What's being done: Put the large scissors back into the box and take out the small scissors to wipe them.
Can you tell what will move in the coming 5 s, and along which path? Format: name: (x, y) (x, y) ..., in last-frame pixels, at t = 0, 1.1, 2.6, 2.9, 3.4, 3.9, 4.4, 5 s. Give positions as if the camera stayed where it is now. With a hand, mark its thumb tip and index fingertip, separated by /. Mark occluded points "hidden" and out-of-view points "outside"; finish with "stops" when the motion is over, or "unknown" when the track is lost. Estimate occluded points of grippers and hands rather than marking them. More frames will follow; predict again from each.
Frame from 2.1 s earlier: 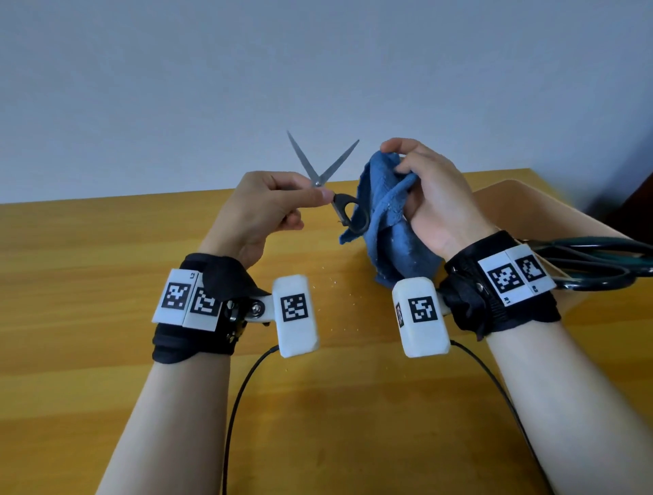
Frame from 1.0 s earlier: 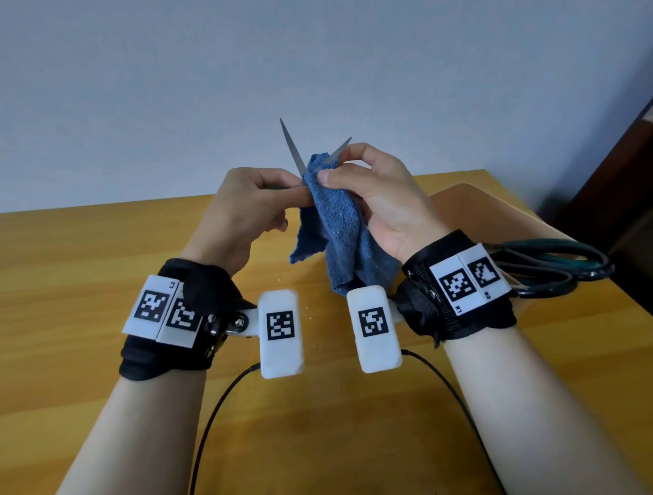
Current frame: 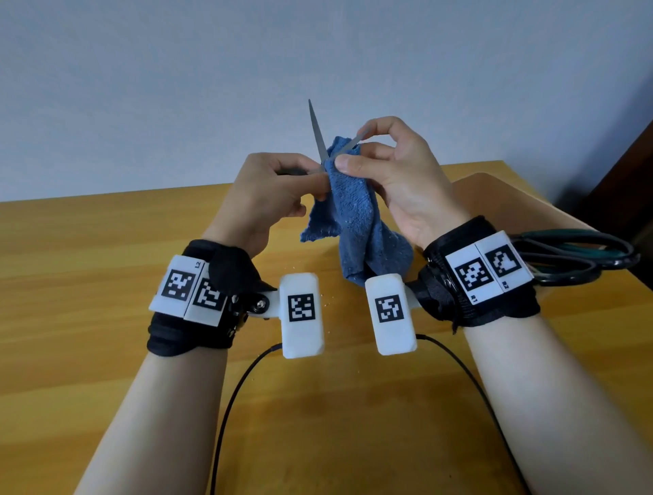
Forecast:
small black-handled scissors: (325, 161) (325, 169) (328, 173) (295, 158) (303, 151) (309, 164) stops
blue cloth: (355, 212) (358, 215) (368, 207) (377, 206) (341, 217) (355, 208) (352, 209) (369, 201)
left hand: (328, 182)/(325, 188) (331, 185)/(325, 192) (333, 187)/(325, 192) (305, 164)/(299, 176) (309, 162)/(308, 177) (316, 167)/(305, 180) (313, 159)/(312, 175) (304, 166)/(303, 178)
right hand: (340, 162)/(359, 138) (336, 161)/(353, 136) (367, 130)/(400, 122) (389, 125)/(399, 115) (325, 165)/(322, 148) (355, 141)/(352, 142) (346, 153)/(341, 143) (377, 129)/(382, 128)

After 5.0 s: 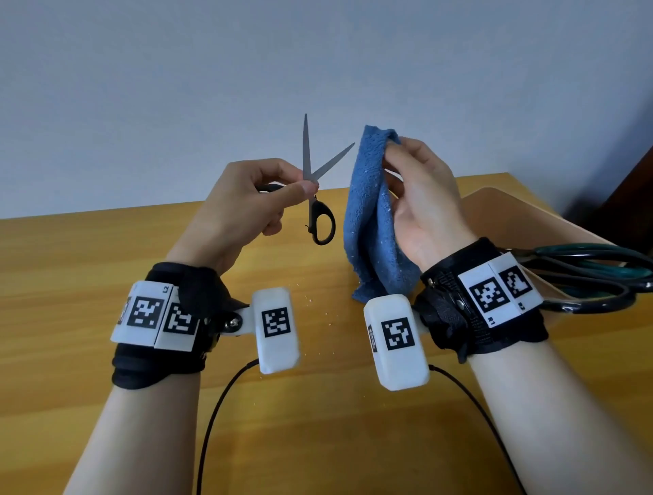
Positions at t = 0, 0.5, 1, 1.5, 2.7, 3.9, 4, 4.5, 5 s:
small black-handled scissors: (309, 180) (315, 171) (322, 182) (321, 183) (315, 181) (315, 181) (302, 172) (283, 166) (276, 170)
blue cloth: (373, 219) (345, 244) (360, 231) (355, 235) (344, 245) (353, 228) (358, 226) (354, 239) (346, 275)
left hand: (308, 185)/(307, 197) (311, 185)/(311, 197) (317, 188)/(312, 201) (317, 190)/(315, 202) (310, 187)/(298, 195) (305, 188)/(306, 188) (294, 179)/(299, 179) (278, 174)/(282, 178) (273, 178)/(278, 180)
right hand: (381, 147)/(387, 146) (328, 180)/(320, 181) (354, 161)/(349, 171) (343, 167)/(346, 171) (325, 184)/(317, 176) (354, 159)/(353, 164) (358, 156)/(360, 162) (356, 177)/(361, 167) (322, 232)/(337, 241)

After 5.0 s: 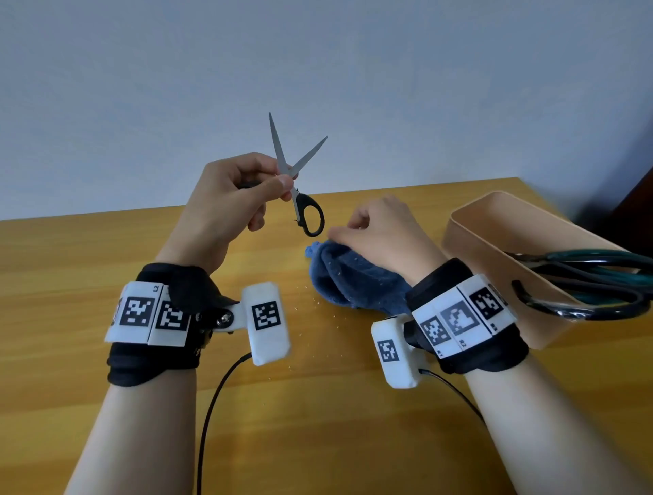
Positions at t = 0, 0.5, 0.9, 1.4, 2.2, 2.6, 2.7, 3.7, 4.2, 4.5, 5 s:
small black-handled scissors: (288, 173) (282, 178) (260, 161) (253, 153) (271, 162) (295, 180) (304, 182) (318, 184) (333, 180) (330, 182) (305, 173)
blue cloth: (355, 278) (346, 295) (361, 255) (358, 288) (354, 294) (359, 225) (358, 228) (360, 219) (350, 249) (352, 235) (351, 243)
left hand: (284, 181)/(289, 183) (280, 183)/(284, 184) (257, 167)/(259, 170) (251, 162)/(257, 164) (267, 170)/(271, 171) (291, 185)/(294, 192) (298, 188)/(301, 197) (312, 190)/(307, 202) (331, 189)/(326, 196) (319, 164)/(327, 187) (301, 168)/(289, 161)
right hand: (331, 235)/(346, 244) (314, 289)/(331, 279) (333, 204)/(324, 205) (385, 217)/(344, 215) (323, 280)/(323, 282) (362, 188)/(350, 178) (348, 195)/(357, 182) (394, 149)/(421, 140) (346, 179)/(367, 157) (374, 157)/(394, 146) (364, 171)/(360, 164)

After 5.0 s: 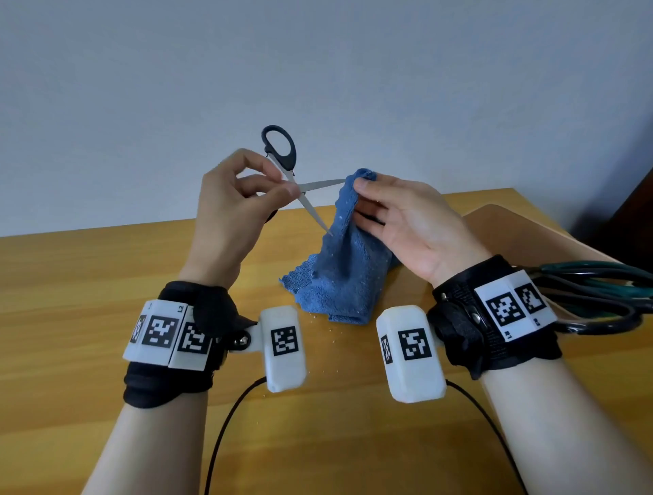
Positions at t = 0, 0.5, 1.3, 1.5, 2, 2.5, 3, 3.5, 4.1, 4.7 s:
small black-handled scissors: (299, 190) (301, 181) (316, 193) (326, 195) (319, 198) (315, 203) (286, 178) (317, 190) (329, 195) (328, 217)
blue cloth: (345, 257) (339, 267) (336, 273) (341, 274) (340, 274) (342, 276) (346, 263) (340, 261) (344, 255) (343, 271)
left hand: (295, 185)/(282, 178) (295, 181)/(300, 170) (311, 189)/(309, 184) (320, 193)/(319, 189) (314, 196)/(312, 193) (308, 199)/(313, 191) (283, 180)/(281, 177) (324, 196)/(321, 198) (331, 200)/(305, 207) (330, 225)/(317, 223)
right hand: (356, 187)/(353, 180) (338, 204)/(331, 196) (326, 229)/(324, 216) (322, 218)/(330, 214) (324, 223)/(324, 214) (341, 238)/(333, 218) (366, 198)/(364, 191) (335, 196)/(361, 191) (360, 189)/(383, 174) (341, 208)/(347, 186)

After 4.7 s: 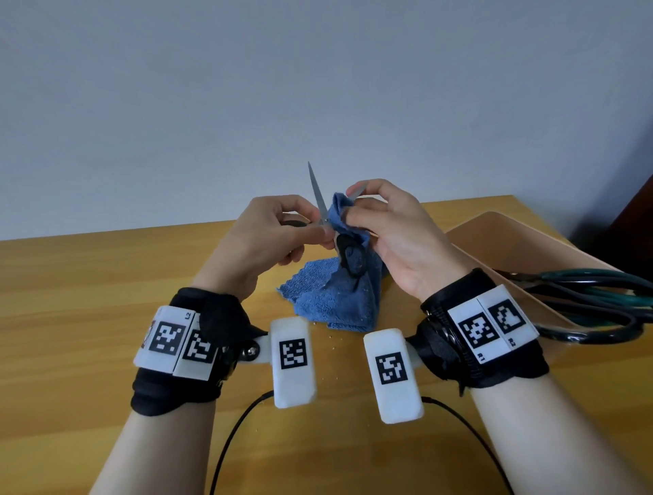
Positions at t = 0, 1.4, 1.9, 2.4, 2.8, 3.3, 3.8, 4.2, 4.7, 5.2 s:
small black-handled scissors: (329, 223) (329, 230) (330, 226) (324, 219) (313, 215) (322, 221) (308, 213) (312, 211) (300, 206) (296, 202)
left hand: (331, 232)/(318, 230) (336, 237)/(310, 237) (337, 233)/(310, 235) (333, 226)/(305, 231) (314, 218)/(299, 232) (323, 223)/(307, 237) (313, 218)/(286, 231) (317, 217)/(292, 230) (306, 211)/(281, 224) (303, 206)/(278, 222)
right hand: (342, 215)/(348, 193) (345, 214)/(348, 196) (351, 206)/(356, 189) (371, 188)/(389, 172) (358, 189)/(365, 180) (334, 206)/(350, 195) (378, 189)/(380, 190) (337, 209)/(332, 195) (345, 195)/(348, 191) (361, 194)/(357, 194)

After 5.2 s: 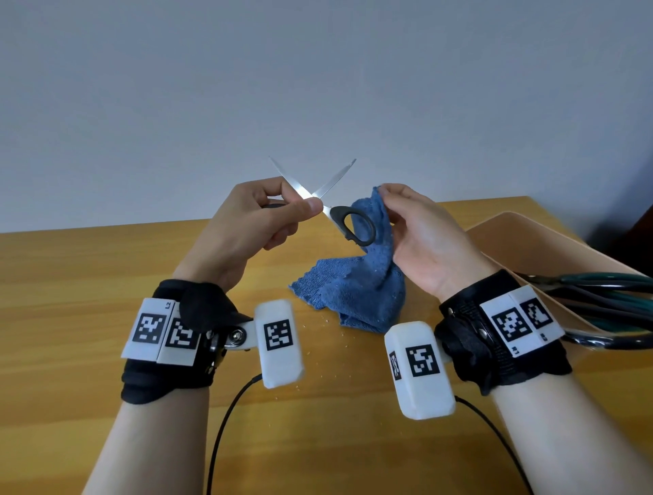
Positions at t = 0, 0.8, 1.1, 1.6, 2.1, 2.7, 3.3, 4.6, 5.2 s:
small black-handled scissors: (313, 199) (328, 206) (322, 203) (319, 203) (316, 199) (332, 204) (343, 213) (339, 213) (345, 218)
blue cloth: (362, 276) (358, 274) (360, 274) (355, 280) (364, 271) (350, 259) (356, 269) (357, 260) (358, 267)
left hand: (320, 203)/(295, 218) (333, 211)/(310, 224) (328, 206)/(307, 221) (325, 205)/(303, 220) (322, 202)/(298, 219) (337, 211)/(312, 224) (348, 221)/(327, 232) (346, 220)/(322, 230) (351, 224)/(327, 233)
right hand: (378, 192)/(374, 192) (359, 201)/(353, 195) (363, 203)/(355, 201) (348, 217)/(352, 213) (385, 196)/(382, 199) (359, 216)/(355, 185) (355, 210)/(358, 194) (370, 195)/(378, 181) (366, 202)/(374, 184)

